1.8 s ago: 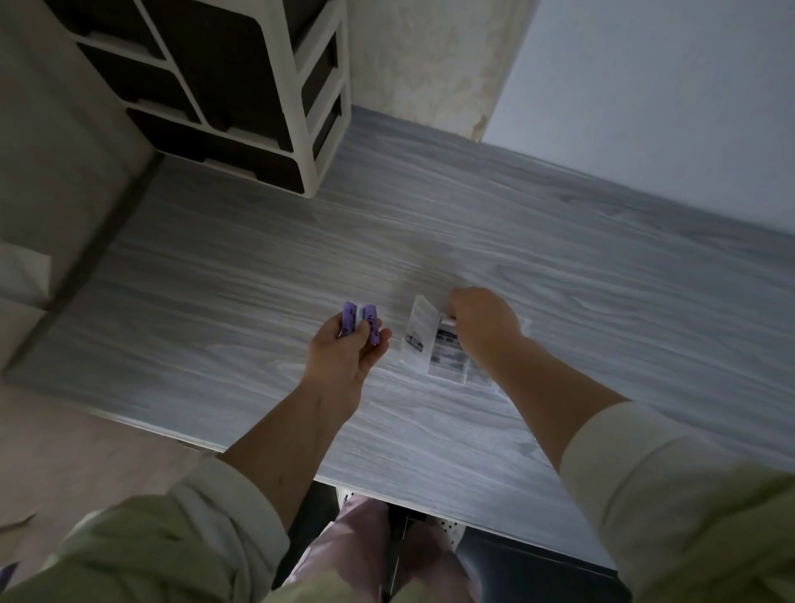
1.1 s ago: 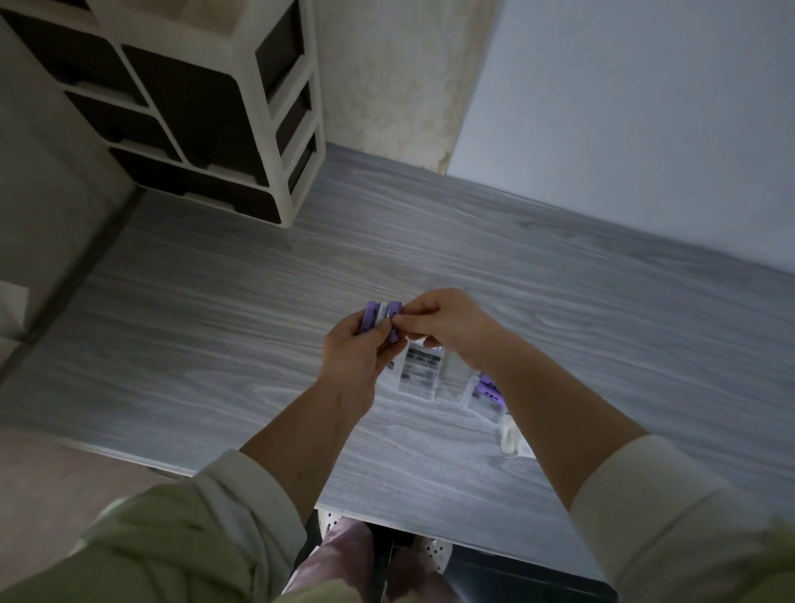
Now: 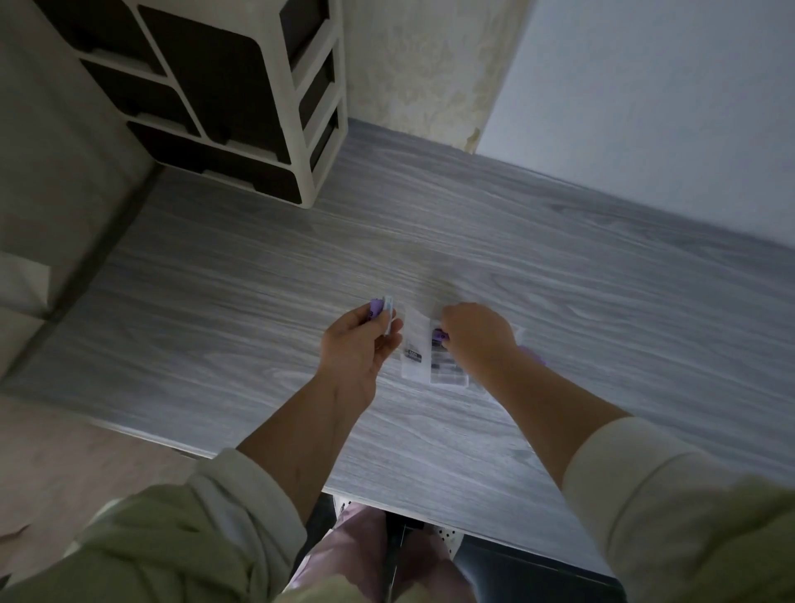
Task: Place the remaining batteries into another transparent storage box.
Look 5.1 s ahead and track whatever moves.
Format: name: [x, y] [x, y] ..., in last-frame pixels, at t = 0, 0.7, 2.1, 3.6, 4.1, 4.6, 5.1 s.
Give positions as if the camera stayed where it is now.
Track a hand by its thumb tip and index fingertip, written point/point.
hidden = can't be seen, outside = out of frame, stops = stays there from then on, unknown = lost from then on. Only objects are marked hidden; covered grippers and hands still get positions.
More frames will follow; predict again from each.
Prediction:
clear plastic battery case: [439, 356] [439, 356] [439, 356] [443, 354] [441, 351] [413, 342] [408, 341]
purple battery: [375, 307] [388, 312] [395, 317] [447, 337] [450, 334] [422, 338] [415, 351]
pale blue battery: [388, 315] [401, 321] [441, 337] hidden hidden hidden hidden
left hand: [390, 315]/[389, 306] [401, 320]/[399, 310] [409, 313]/[412, 323] [425, 364]/[402, 347] [421, 365]/[413, 348] [380, 332]/[391, 316] [379, 325]/[389, 311]
right hand: [455, 332]/[451, 330] [462, 333]/[453, 320] [454, 330]/[445, 327] [472, 340]/[455, 333] [477, 329]/[468, 325] [437, 339]/[429, 334] [428, 344]/[430, 337]

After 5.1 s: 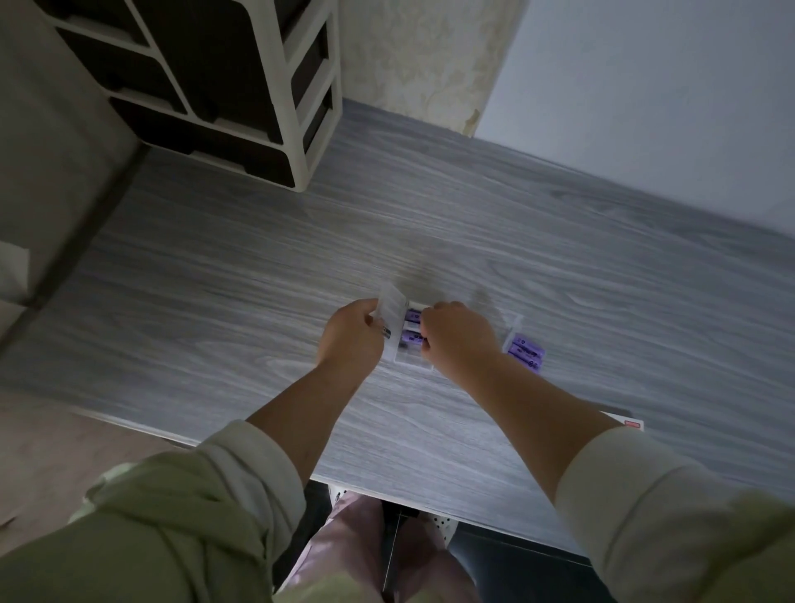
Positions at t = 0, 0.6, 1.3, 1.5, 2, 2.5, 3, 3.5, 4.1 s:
clear plastic battery case: [405, 329] [416, 334] [402, 369] [399, 373] [395, 375] [398, 372] [407, 352] [430, 345] [434, 358]
purple battery: hidden [429, 335] [413, 376] [413, 386] hidden hidden hidden hidden hidden
purple battery: [412, 339] [409, 350] [389, 374] [390, 387] hidden hidden hidden hidden hidden
pale blue battery: hidden [419, 342] [401, 375] [402, 387] hidden hidden hidden hidden hidden
pale blue battery: hidden [438, 329] [424, 377] [423, 387] hidden hidden hidden hidden hidden
left hand: [375, 312]/[385, 297] [381, 302]/[402, 282] [366, 332]/[377, 323] [366, 357]/[372, 345] [368, 385]/[358, 348] [363, 378]/[366, 355] [377, 357]/[378, 321] [415, 366]/[401, 319] [411, 366]/[405, 334]
right hand: [426, 332]/[427, 324] [432, 284]/[424, 285] [426, 346]/[430, 357] [420, 365]/[421, 364] [417, 385]/[424, 349] [417, 387]/[422, 381] [428, 365]/[437, 332] [450, 370]/[457, 318] [452, 372]/[453, 336]

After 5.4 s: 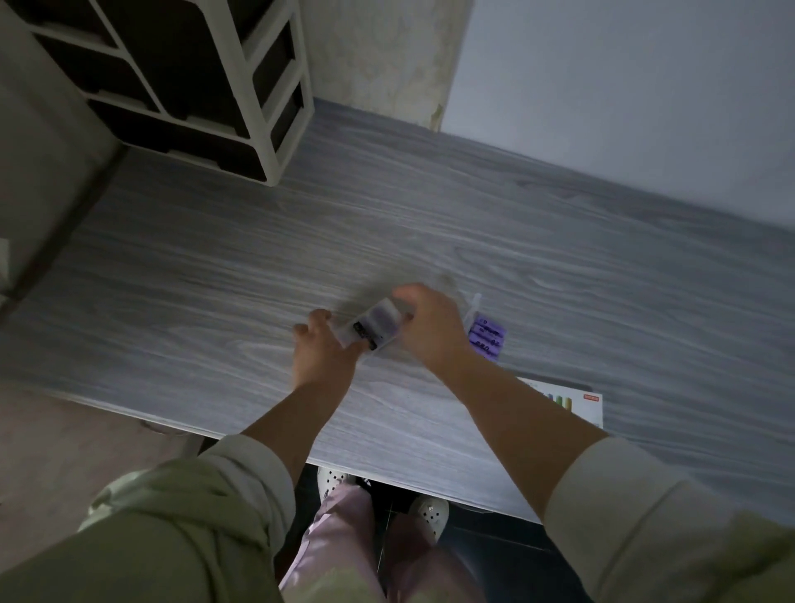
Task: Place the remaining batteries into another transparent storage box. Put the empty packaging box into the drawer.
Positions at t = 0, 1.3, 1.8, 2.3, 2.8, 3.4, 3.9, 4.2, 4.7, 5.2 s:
clear case of purple batteries: [484, 337] [471, 343] [465, 344] [463, 346] [481, 331] [493, 323] [478, 327] [473, 331] [436, 352] [439, 354]
left hand: [362, 341]/[331, 317] [432, 339]/[431, 318] [427, 353]/[436, 320] [429, 360]/[434, 321] [445, 330]/[448, 304] [473, 334]/[465, 304] [462, 330]/[456, 308] [457, 342]/[446, 320] [451, 384]/[411, 350] [456, 388]/[411, 358]
right hand: [406, 314]/[393, 299] [486, 357]/[490, 344] [482, 359]/[486, 351] [478, 360]/[475, 342] [494, 347]/[496, 319] [509, 343]/[505, 312] [501, 333]/[485, 317] [497, 336]/[497, 309] [467, 348]/[458, 354] [491, 355]/[478, 325]

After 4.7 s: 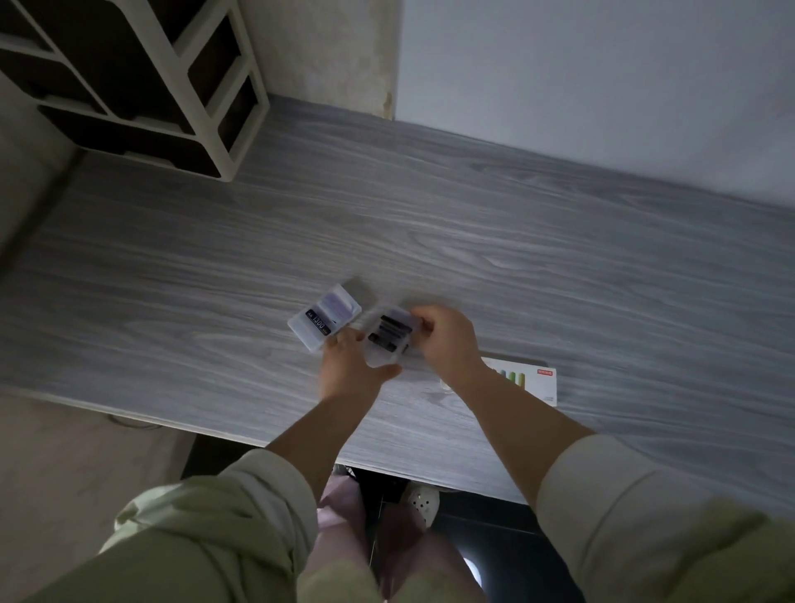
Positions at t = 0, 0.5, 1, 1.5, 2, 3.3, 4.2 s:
white battery packaging box: [512, 379] [512, 379] [529, 387] [506, 435] [470, 412] [399, 551] [381, 495]
left hand: [401, 365]/[363, 334] [407, 369]/[365, 342] [455, 359]/[459, 346] [439, 406]/[433, 378] [408, 367]/[421, 350] [342, 487]/[352, 478] [335, 467]/[346, 460]
right hand: [417, 329]/[407, 335] [441, 335]/[429, 306] [564, 377]/[551, 361] [532, 418]/[526, 404] [518, 395]/[517, 377] [467, 521]/[465, 529] [434, 489]/[434, 481]

